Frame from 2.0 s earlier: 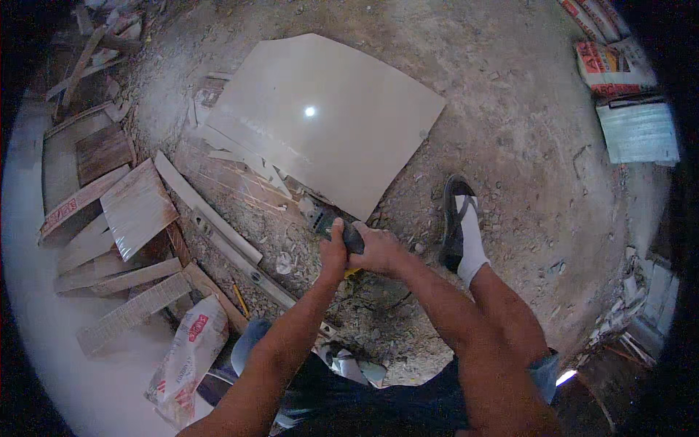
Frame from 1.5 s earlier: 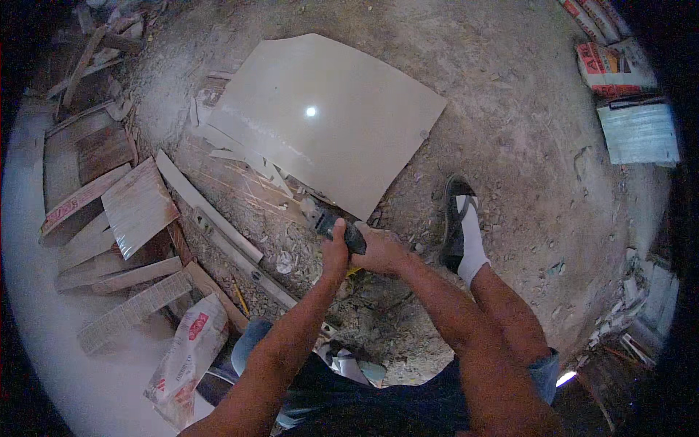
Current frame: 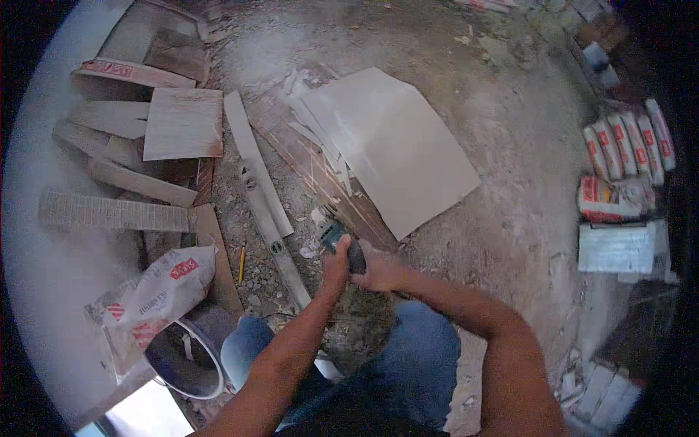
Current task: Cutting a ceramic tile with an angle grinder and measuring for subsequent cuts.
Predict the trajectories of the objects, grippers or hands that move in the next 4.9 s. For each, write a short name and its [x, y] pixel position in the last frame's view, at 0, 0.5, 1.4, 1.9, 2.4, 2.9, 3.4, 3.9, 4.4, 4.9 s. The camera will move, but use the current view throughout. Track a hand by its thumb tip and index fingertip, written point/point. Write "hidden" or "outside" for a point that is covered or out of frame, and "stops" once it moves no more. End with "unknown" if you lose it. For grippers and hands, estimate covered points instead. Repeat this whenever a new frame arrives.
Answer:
green angle grinder: [336, 237] [352, 239] [367, 230] stops
left hand: [345, 237]/[346, 247] [359, 241]/[358, 249] [373, 232]/[371, 240] [377, 230]/[373, 241] [377, 228]/[375, 241] [378, 229]/[371, 243] [380, 231]/[377, 242] [377, 232]/[373, 245] [374, 230]/[371, 244] [371, 232]/[368, 242]
right hand: [351, 278]/[362, 247] [370, 275]/[377, 242] [381, 266]/[386, 243] stops

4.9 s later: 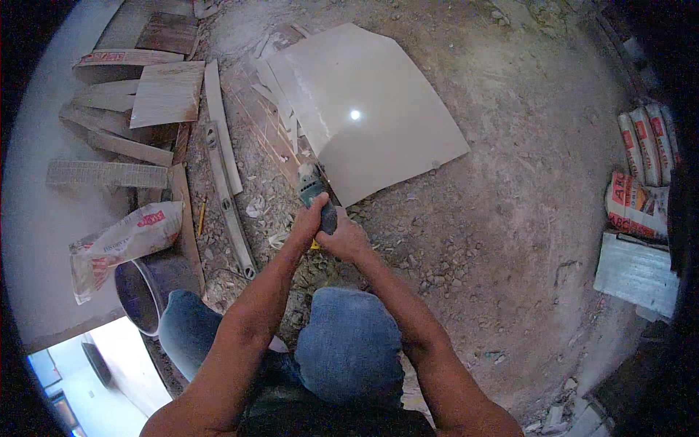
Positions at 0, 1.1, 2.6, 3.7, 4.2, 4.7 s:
left hand: [322, 195]/[325, 207] [325, 198]/[327, 211] [327, 199]/[328, 216] [335, 203]/[333, 217] stops

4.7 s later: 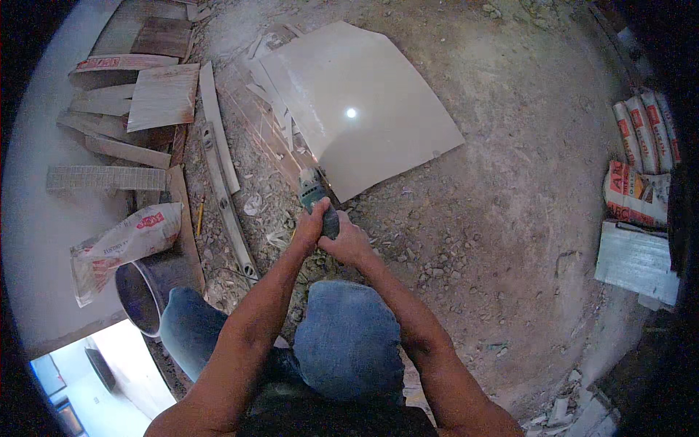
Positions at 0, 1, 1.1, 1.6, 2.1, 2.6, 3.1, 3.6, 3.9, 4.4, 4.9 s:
green angle grinder: [316, 197] [308, 198] [315, 199] [306, 199] [316, 200] [317, 202] [317, 204] [318, 206] [318, 206] [321, 211] [324, 216]
left hand: [326, 200]/[326, 211] [314, 202]/[318, 218] [323, 201]/[326, 214] [313, 202]/[312, 216] [324, 203]/[324, 217] [325, 205]/[325, 220] [326, 207]/[324, 219] [327, 208]/[323, 223] [325, 211]/[321, 228] [331, 213]/[327, 226] [334, 217]/[329, 230]
right hand: [321, 240]/[338, 214] [313, 242]/[334, 212] [321, 243]/[342, 214] [313, 242]/[332, 213] [321, 244]/[340, 216] [321, 246]/[343, 217] [322, 247]/[343, 220] [324, 249]/[341, 222] [324, 250]/[342, 221] [328, 253]/[346, 228] [329, 257]/[348, 230]

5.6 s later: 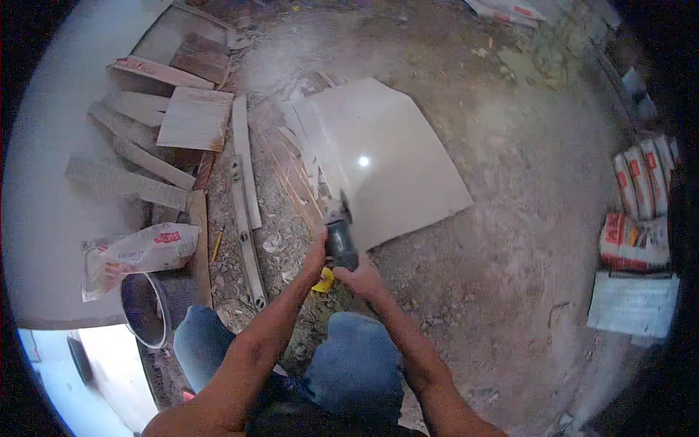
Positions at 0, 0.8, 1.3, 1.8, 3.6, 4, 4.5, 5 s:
green angle grinder: [340, 233] [394, 236] [426, 243] [416, 238] [266, 167] [218, 198] [217, 204] [210, 212]
large beige ceramic tile: [381, 162] [354, 153] [343, 156] [351, 160] stops
yellow pencil: [217, 244] [217, 244] [217, 244] [217, 244] [217, 244] [220, 233] [190, 217] [224, 195]
left hand: [323, 229]/[337, 242] [335, 220]/[338, 217] [291, 207]/[296, 208] [320, 227]/[322, 224] [282, 232]/[275, 202] [227, 240]/[226, 234] [198, 225]/[202, 229] [229, 209]/[232, 204]
right hand: [337, 269]/[349, 249] [380, 272]/[394, 262] [408, 280]/[424, 270] [399, 273]/[420, 266] [277, 191]/[285, 190] [229, 220]/[243, 198] [226, 228]/[236, 201] [234, 197]/[235, 198]

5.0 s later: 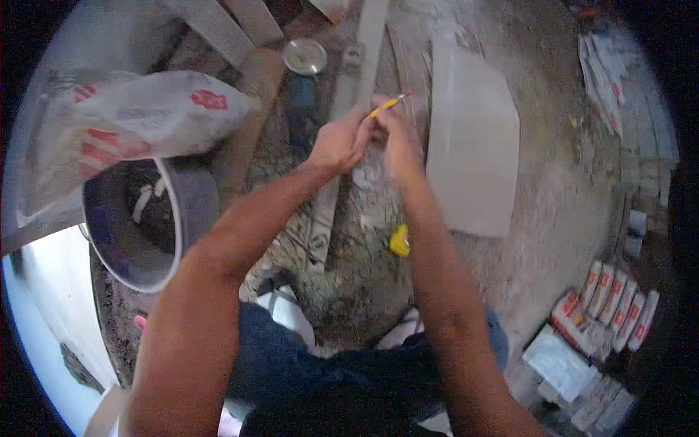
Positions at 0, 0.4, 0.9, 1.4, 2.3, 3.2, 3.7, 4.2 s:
yellow pencil: [386, 106] [518, 176] [489, 232] [482, 220] [493, 198] [460, 212] [462, 210] [451, 206]
yellow tape measure: [401, 240] [410, 252] [284, 233] [252, 301] [446, 193] [428, 217] [416, 224] [387, 218]
left hand: [369, 122]/[366, 115] [406, 261]/[424, 245] [310, 242]/[293, 228] [259, 298]/[268, 279] [447, 173]/[450, 191] [431, 206]/[421, 210] [428, 230]/[423, 210] [413, 209]/[402, 211]
right hand: [385, 113]/[373, 109] [512, 178]/[513, 181] [484, 235]/[485, 235] [476, 222]/[484, 204] [472, 201]/[460, 194] [438, 223]/[428, 217] [440, 219]/[434, 219] [437, 215]/[438, 215]

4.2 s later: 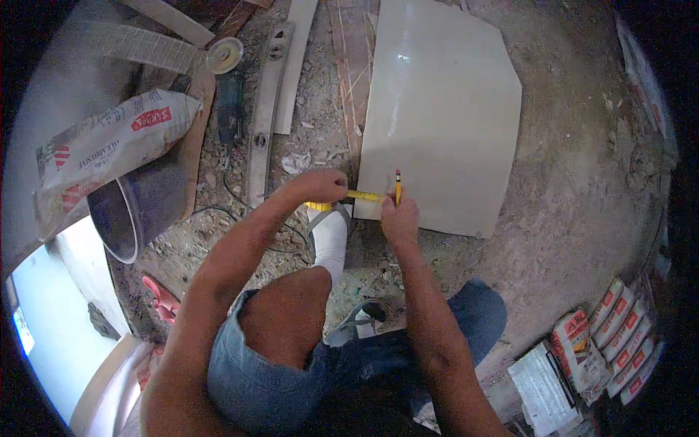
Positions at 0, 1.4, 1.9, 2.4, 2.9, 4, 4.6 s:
yellow pencil: [398, 190] [445, 190] [434, 218] [417, 216] [414, 216] stops
right hand: [386, 198]/[391, 197] [429, 184]/[422, 191] [419, 202]/[420, 201] [408, 202]/[406, 200] [405, 205]/[404, 204] [404, 202]/[404, 202] [403, 199]/[404, 200]

